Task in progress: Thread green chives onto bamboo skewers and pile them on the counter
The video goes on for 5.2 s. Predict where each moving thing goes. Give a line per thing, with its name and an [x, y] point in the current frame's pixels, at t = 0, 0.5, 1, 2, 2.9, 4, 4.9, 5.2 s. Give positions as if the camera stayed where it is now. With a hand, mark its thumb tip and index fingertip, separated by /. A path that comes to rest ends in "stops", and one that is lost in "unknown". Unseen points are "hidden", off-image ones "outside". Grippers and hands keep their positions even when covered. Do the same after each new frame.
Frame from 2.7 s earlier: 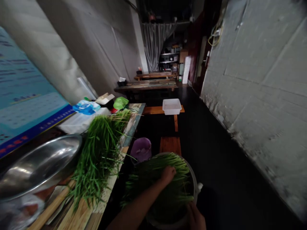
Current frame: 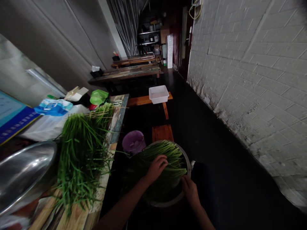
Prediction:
left hand: [167, 163]/[168, 164] [173, 158]/[173, 159] [173, 156]/[172, 159] [173, 160]/[174, 163] [169, 148]/[168, 150] [176, 165]/[174, 168] [170, 153]/[170, 155] [173, 156]/[173, 159]

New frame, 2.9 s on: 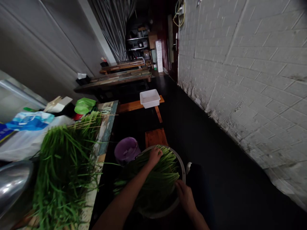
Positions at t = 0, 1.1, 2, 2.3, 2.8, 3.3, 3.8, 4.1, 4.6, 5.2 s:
left hand: [163, 153]/[162, 154] [169, 169]/[168, 173] [163, 158]/[163, 160] [166, 161]/[166, 163] [167, 160]/[167, 163] [166, 160]/[167, 163] [169, 166]/[169, 168] [160, 153]/[162, 153] [164, 157]/[165, 158] [166, 161]/[166, 165]

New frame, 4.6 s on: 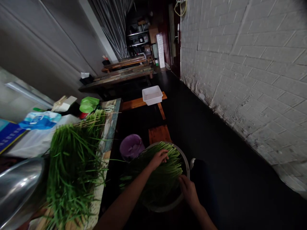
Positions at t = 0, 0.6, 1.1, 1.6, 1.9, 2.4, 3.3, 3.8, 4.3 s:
bunch of green chives: [167, 177] [166, 177] [165, 178] [167, 176] [167, 176] [167, 177] [164, 173] [164, 174] [165, 171]
left hand: [168, 153]/[168, 155] [169, 158]/[170, 162] [171, 163]/[171, 166] [163, 150]/[164, 150] [163, 152]/[164, 153] [166, 154]/[167, 154] [168, 156]/[169, 158] [169, 156]/[169, 159] [170, 158]/[166, 162]
right hand: [179, 177]/[176, 181] [178, 178]/[174, 180] [177, 178]/[175, 183] [178, 176]/[176, 181] [179, 177]/[176, 181] [179, 177]/[176, 181] [177, 174]/[174, 177] [177, 173]/[175, 177] [179, 173]/[176, 174]

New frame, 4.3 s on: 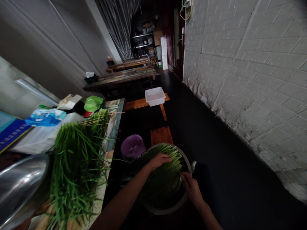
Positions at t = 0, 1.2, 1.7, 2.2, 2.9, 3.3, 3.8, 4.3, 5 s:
bamboo skewer: [179, 171] [162, 136] [175, 150] [185, 160] [189, 169] [184, 170] [184, 172] [191, 172] [191, 172]
bunch of green chives: [167, 172] [150, 164] [163, 172] [171, 176] [178, 176] [175, 177] stops
small chive scrap: hidden hidden hidden hidden hidden hidden hidden [186, 168] outside
right hand: [181, 175]/[178, 177] [166, 170]/[165, 172] unknown

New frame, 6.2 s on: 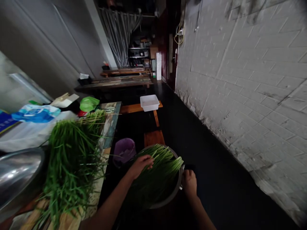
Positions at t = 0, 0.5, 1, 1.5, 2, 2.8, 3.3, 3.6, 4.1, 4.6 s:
bamboo skewer: [181, 167] [179, 169] [172, 169] [173, 170] [174, 169] [173, 170] [175, 168] [172, 163] [169, 139] [179, 131]
bunch of green chives: [167, 174] [167, 173] [160, 170] [161, 169] [162, 168] [161, 168] [162, 168] [161, 169] [162, 154] [168, 149]
left hand: [154, 159]/[154, 161] [156, 155]/[157, 157] [157, 151]/[159, 153] [156, 150]/[158, 152] [156, 149]/[158, 147] [158, 149]/[160, 153] [163, 153]/[164, 155] [165, 157]/[165, 158] [157, 156]/[163, 154] [156, 160]/[164, 166]
right hand: [184, 174]/[182, 172] [183, 176]/[179, 175] [176, 178]/[172, 177] [176, 178]/[172, 180] [177, 176]/[173, 176] [177, 178]/[173, 178] [177, 174]/[173, 173] [176, 166]/[172, 170] [180, 148]/[178, 153] [190, 141]/[186, 144]

